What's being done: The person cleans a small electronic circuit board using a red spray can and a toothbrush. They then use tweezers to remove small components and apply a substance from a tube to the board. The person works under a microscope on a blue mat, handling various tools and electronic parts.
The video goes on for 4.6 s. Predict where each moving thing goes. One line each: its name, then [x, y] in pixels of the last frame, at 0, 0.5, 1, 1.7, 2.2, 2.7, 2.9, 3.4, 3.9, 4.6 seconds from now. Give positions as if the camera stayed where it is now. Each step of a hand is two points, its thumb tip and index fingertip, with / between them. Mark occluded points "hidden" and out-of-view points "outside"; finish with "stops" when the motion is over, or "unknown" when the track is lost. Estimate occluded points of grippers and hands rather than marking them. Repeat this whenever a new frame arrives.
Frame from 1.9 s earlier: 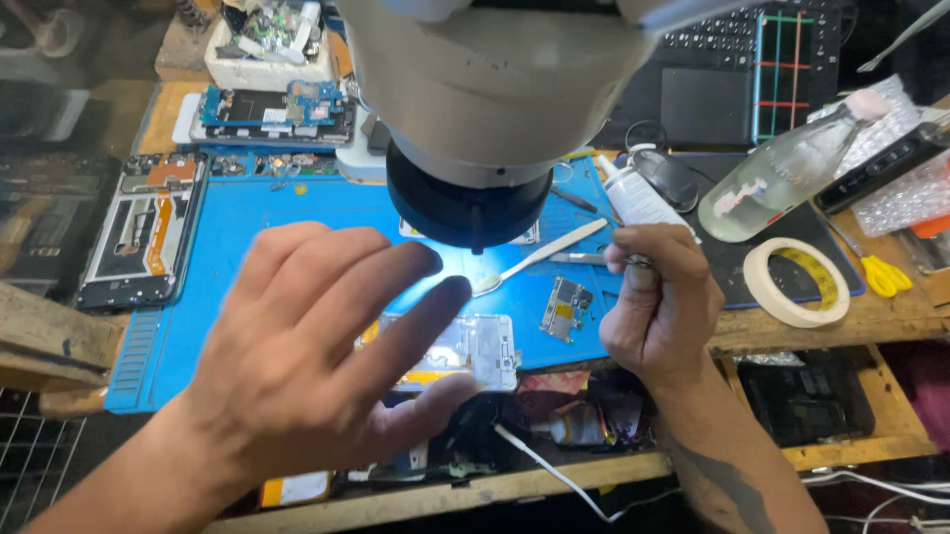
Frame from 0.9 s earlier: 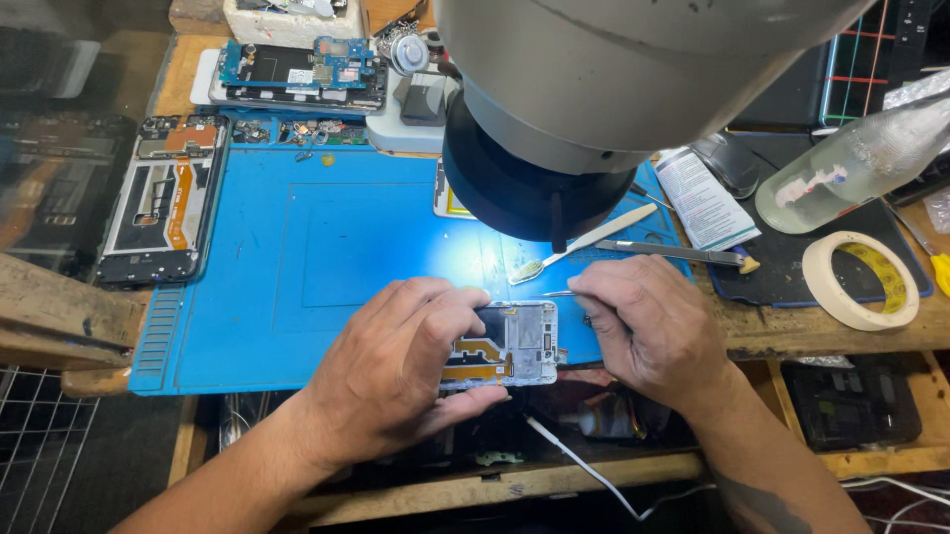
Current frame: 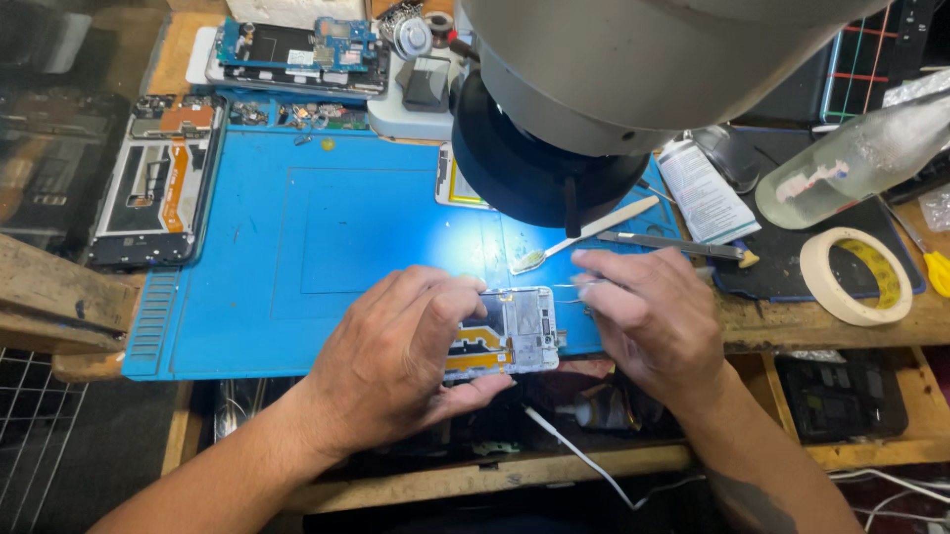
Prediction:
metal tweezers: [577, 292] [533, 288] hidden hidden hidden hidden hidden hidden hidden hidden
right hand: [582, 298]/[587, 288] [556, 311]/[545, 287] [554, 318]/[537, 291] stops

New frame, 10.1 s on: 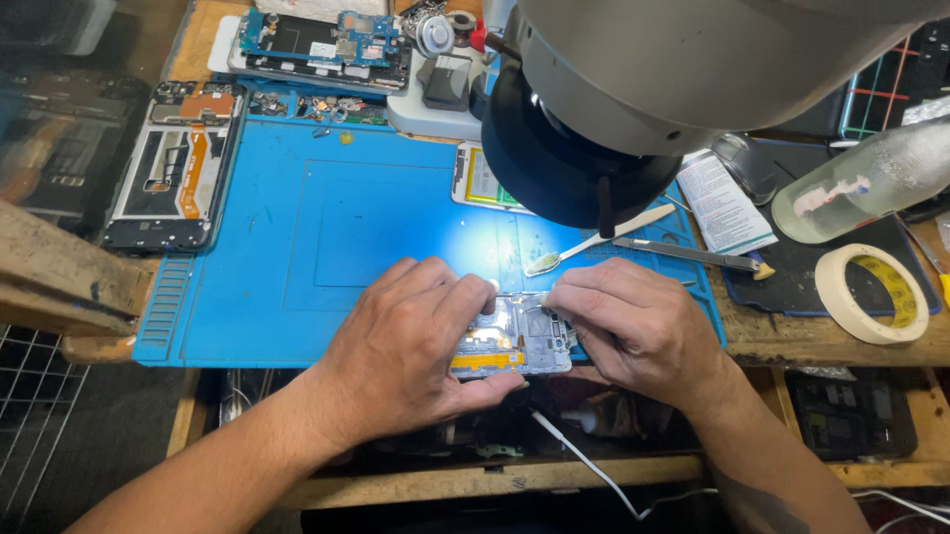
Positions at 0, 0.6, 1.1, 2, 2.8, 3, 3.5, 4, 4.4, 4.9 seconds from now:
silver phone frame with orange flex cable: [491, 335] [491, 334] [491, 332] [506, 339] [499, 341] [498, 341] [501, 338] [501, 338] [501, 338] [510, 327]
metal tweezers: hidden hidden hidden [605, 285] [603, 274] [603, 271] [602, 265] [591, 274] [655, 234] [683, 207]
left hand: [509, 383]/[483, 305] [508, 382]/[483, 304] [506, 383]/[483, 304] [495, 387]/[511, 304] [495, 391]/[501, 305] [495, 393]/[499, 305] [496, 395]/[486, 275] outside [547, 482]/[557, 399] [521, 375]/[531, 252]
right hand: [572, 321]/[554, 297] [572, 320]/[553, 296] [571, 321]/[553, 296] [601, 296]/[608, 283] [585, 324]/[573, 303] [584, 328]/[571, 300] [611, 275]/[614, 263] [614, 278]/[617, 265] [676, 243]/[671, 221] [625, 342]/[654, 277]

